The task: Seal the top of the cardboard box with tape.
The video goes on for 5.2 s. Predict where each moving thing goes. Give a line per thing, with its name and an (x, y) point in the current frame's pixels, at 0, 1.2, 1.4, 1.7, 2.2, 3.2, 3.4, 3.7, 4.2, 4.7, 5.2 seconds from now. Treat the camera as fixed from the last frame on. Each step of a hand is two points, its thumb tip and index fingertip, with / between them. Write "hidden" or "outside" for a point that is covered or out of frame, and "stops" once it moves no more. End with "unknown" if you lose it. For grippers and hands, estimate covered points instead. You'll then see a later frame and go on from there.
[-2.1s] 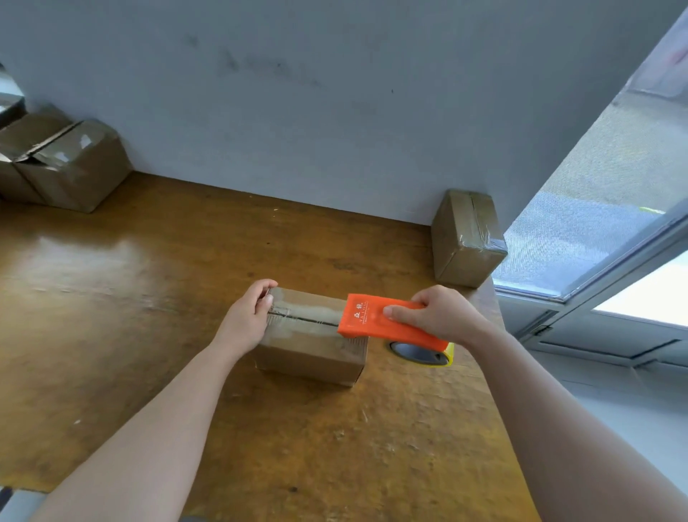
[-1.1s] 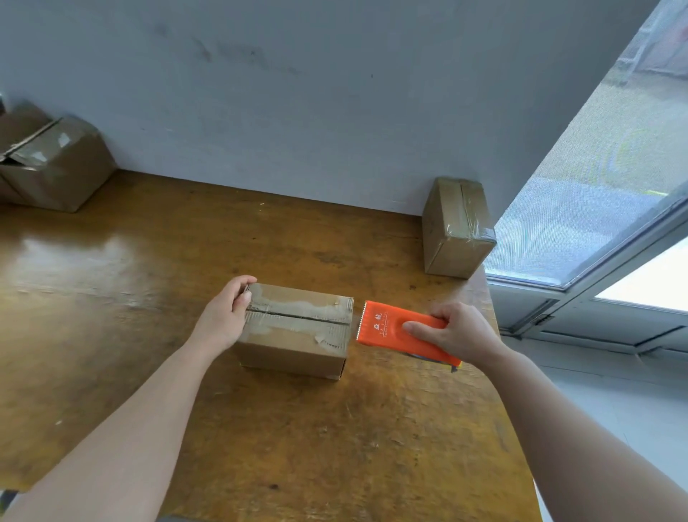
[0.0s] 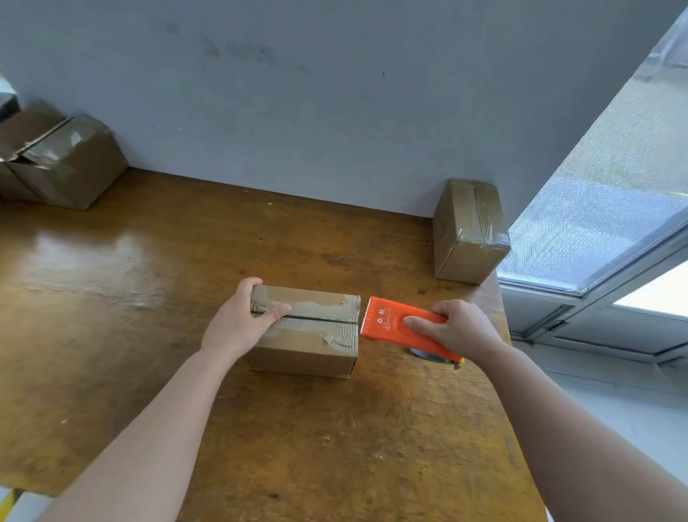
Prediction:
small brown cardboard box: (303, 330) (294, 315) (293, 314) (294, 314) (293, 314) (292, 314) (292, 314) (287, 318) (284, 321) (288, 320) (290, 318)
orange tape dispenser: (413, 329) (412, 351) (425, 360) (415, 358) (389, 347) (377, 348) (377, 338) (389, 297) (365, 274) (375, 283) (371, 288)
left hand: (286, 301)/(261, 277) (331, 305)/(321, 265) (330, 306)/(320, 266) (332, 307)/(321, 266) (333, 306)/(321, 266) (333, 306)/(323, 267) (334, 306)/(331, 272) (354, 321)/(341, 280) (286, 295)/(242, 262) (256, 277)/(238, 283) (245, 277)/(248, 295)
right hand: (404, 317)/(433, 331) (406, 337)/(424, 348) (418, 345)/(436, 359) (400, 341)/(425, 357) (372, 325)/(404, 336) (365, 326)/(380, 331) (372, 318)/(395, 333) (390, 293)/(405, 312) (326, 289)/(368, 297) (350, 290)/(370, 308) (353, 304)/(368, 314)

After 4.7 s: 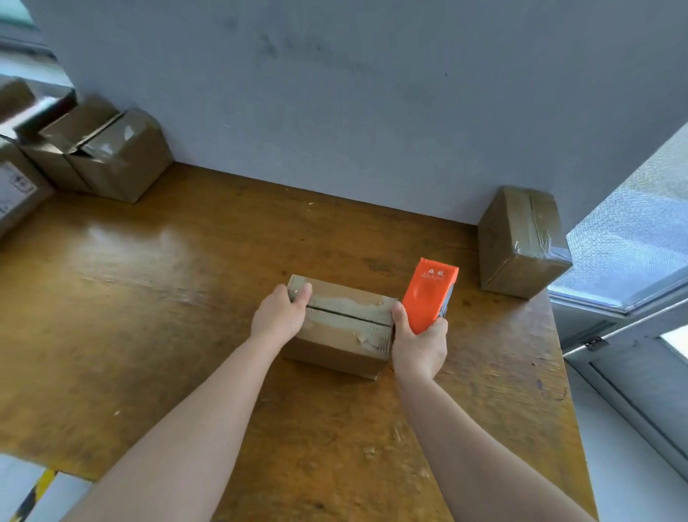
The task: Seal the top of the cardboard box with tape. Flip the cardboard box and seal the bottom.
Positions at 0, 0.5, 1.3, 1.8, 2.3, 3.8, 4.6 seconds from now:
small brown cardboard box: (338, 327) (337, 325) (331, 338) (326, 340) (314, 346) stops
orange tape dispenser: (429, 295) (422, 299) (397, 270) (381, 314) (364, 328) (400, 379) (396, 374)
left hand: (306, 281)/(284, 285) (294, 280)/(292, 298) (351, 324)/(349, 287) (321, 331)/(322, 285) (318, 268)/(333, 299) (279, 376)/(285, 387) (282, 372)/(287, 382)
right hand: (403, 301)/(421, 320) (402, 314)/(417, 326) (387, 294)/(400, 291) (380, 301)/(394, 324) (357, 332)/(375, 334) (378, 379)/(408, 368) (376, 369)/(399, 357)

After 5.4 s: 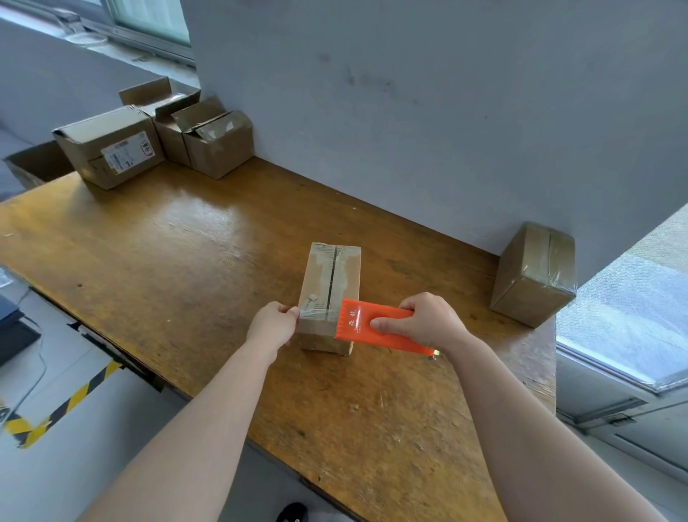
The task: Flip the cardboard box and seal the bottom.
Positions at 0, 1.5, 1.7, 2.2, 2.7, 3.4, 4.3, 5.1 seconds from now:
orange tape dispenser: (386, 328) (388, 324) (388, 322) (389, 321) (388, 320) (387, 317) (412, 319) (399, 316)
left hand: (293, 307)/(290, 310) (298, 322)/(297, 338) (302, 322)/(292, 335) (316, 323)/(302, 334) (308, 313)/(301, 313) (316, 285)/(300, 286) (316, 286)/(302, 285) (357, 290)/(332, 266)
right hand: (368, 315)/(392, 316) (373, 312)/(392, 315) (372, 312)/(393, 316) (375, 309)/(392, 312) (373, 310)/(390, 311) (377, 307)/(393, 311) (401, 313)/(417, 313) (383, 308)/(403, 307)

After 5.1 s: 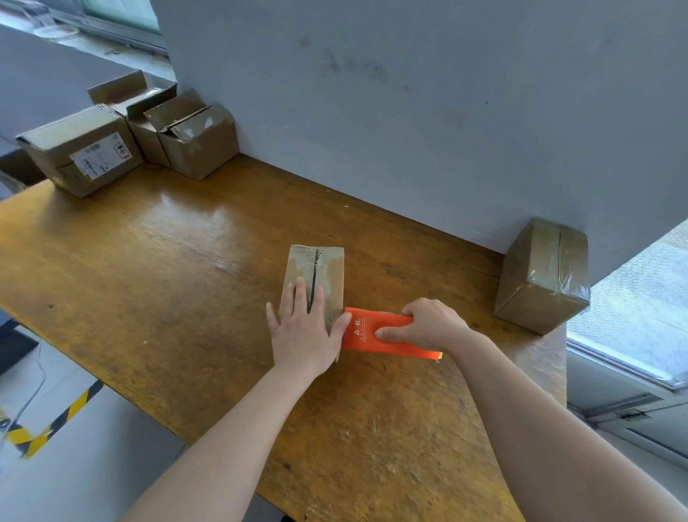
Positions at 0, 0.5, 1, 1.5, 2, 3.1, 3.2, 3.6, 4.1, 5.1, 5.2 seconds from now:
orange tape dispenser: (391, 334) (404, 338) (411, 349) (376, 337) (375, 338) (367, 339) (368, 339) (375, 306) (365, 298) stops
left hand: (343, 308)/(316, 279) (342, 315)/(317, 276) (343, 315)/(318, 276) (344, 317)/(319, 275) (344, 317)/(318, 277) (343, 316)/(319, 279) (344, 316)/(319, 279) (344, 339)/(318, 278) (318, 351)/(309, 280) (297, 335)/(309, 286) (297, 333)/(310, 286)
right hand: (373, 327)/(396, 322) (391, 328)/(407, 331) (390, 340)/(421, 345) (361, 324)/(383, 331) (365, 324)/(373, 331) (362, 325)/(363, 331) (362, 320)/(372, 330) (373, 295)/(383, 321) (339, 329)/(362, 319) (320, 339)/(359, 314) (322, 340)/(360, 317)

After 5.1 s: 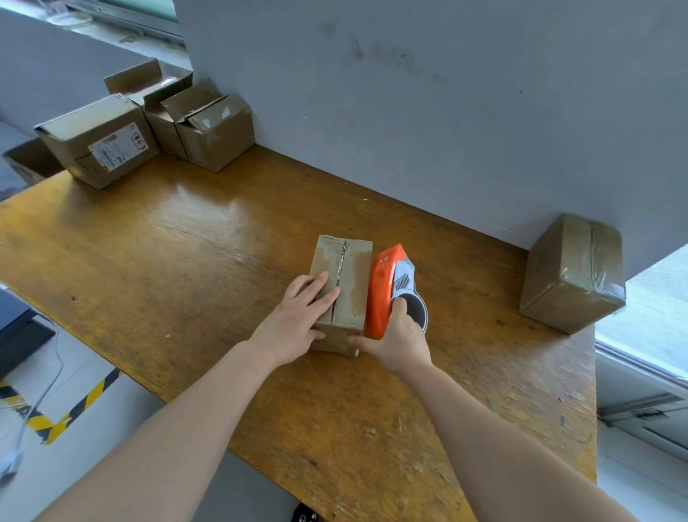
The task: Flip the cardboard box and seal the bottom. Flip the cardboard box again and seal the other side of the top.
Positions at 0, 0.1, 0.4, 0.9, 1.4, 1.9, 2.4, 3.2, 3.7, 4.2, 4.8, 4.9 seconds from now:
small brown cardboard box: (339, 296) (340, 295) (340, 293) (329, 289) (341, 293) (326, 300) (329, 300) (356, 327) (356, 327) (349, 314) (358, 302) (358, 302)
orange tape dispenser: (393, 291) (394, 295) (393, 290) (384, 290) (415, 281) (403, 272) (391, 271) (386, 296) (385, 308) (363, 284) (361, 300) (366, 307)
left hand: (322, 331)/(335, 282) (322, 329)/(336, 281) (322, 330)/(335, 279) (328, 326)/(293, 268) (376, 314)/(325, 259) (343, 302)/(338, 268) (351, 304)/(352, 275) (349, 262)/(354, 272) (320, 267)/(333, 269) (345, 320)/(337, 279) (330, 265)/(325, 269) (330, 269)/(327, 273)
right hand: (346, 335)/(385, 311) (348, 337)/(386, 314) (339, 329)/(385, 310) (344, 324)/(382, 309) (396, 300)/(415, 303) (389, 292)/(403, 282) (391, 271)/(400, 268) (385, 313)/(393, 292) (384, 304)/(399, 296) (356, 281)/(380, 280) (352, 301)/(376, 290) (358, 305)/(381, 299)

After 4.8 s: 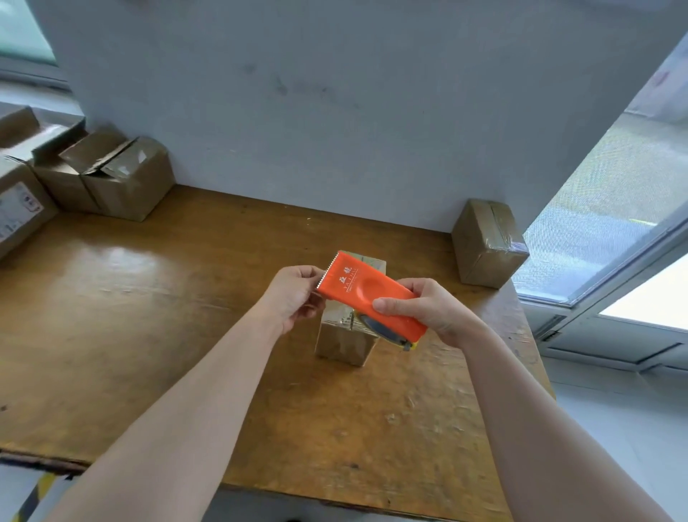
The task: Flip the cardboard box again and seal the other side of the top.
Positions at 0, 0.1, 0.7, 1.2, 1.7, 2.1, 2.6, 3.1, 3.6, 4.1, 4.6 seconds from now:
small brown cardboard box: (348, 317) (348, 317) (348, 317) (348, 317) (348, 317) (348, 317) (348, 317) (348, 317) (348, 317) (348, 317) (360, 298)
orange tape dispenser: (372, 300) (379, 304) (411, 335) (414, 334) (409, 334) (406, 333) (406, 334) (406, 333) (406, 331) stops
left hand: (327, 280)/(329, 284) (328, 284)/(331, 287) (316, 315)/(315, 327) (320, 313)/(323, 325) (316, 319)/(316, 336) (317, 310)/(313, 303) (318, 317)/(314, 309) (315, 318)/(311, 328) (311, 316)/(316, 325) (318, 308)/(315, 313) (332, 286)/(319, 325)
right hand: (373, 301)/(375, 290) (380, 302)/(382, 296) (402, 332)/(416, 332) (404, 329)/(419, 330) (398, 327)/(412, 328) (396, 327)/(409, 327) (397, 328)/(408, 326) (399, 328)/(409, 328) (399, 325)/(408, 324) (403, 322)/(410, 321) (398, 319)/(407, 321)

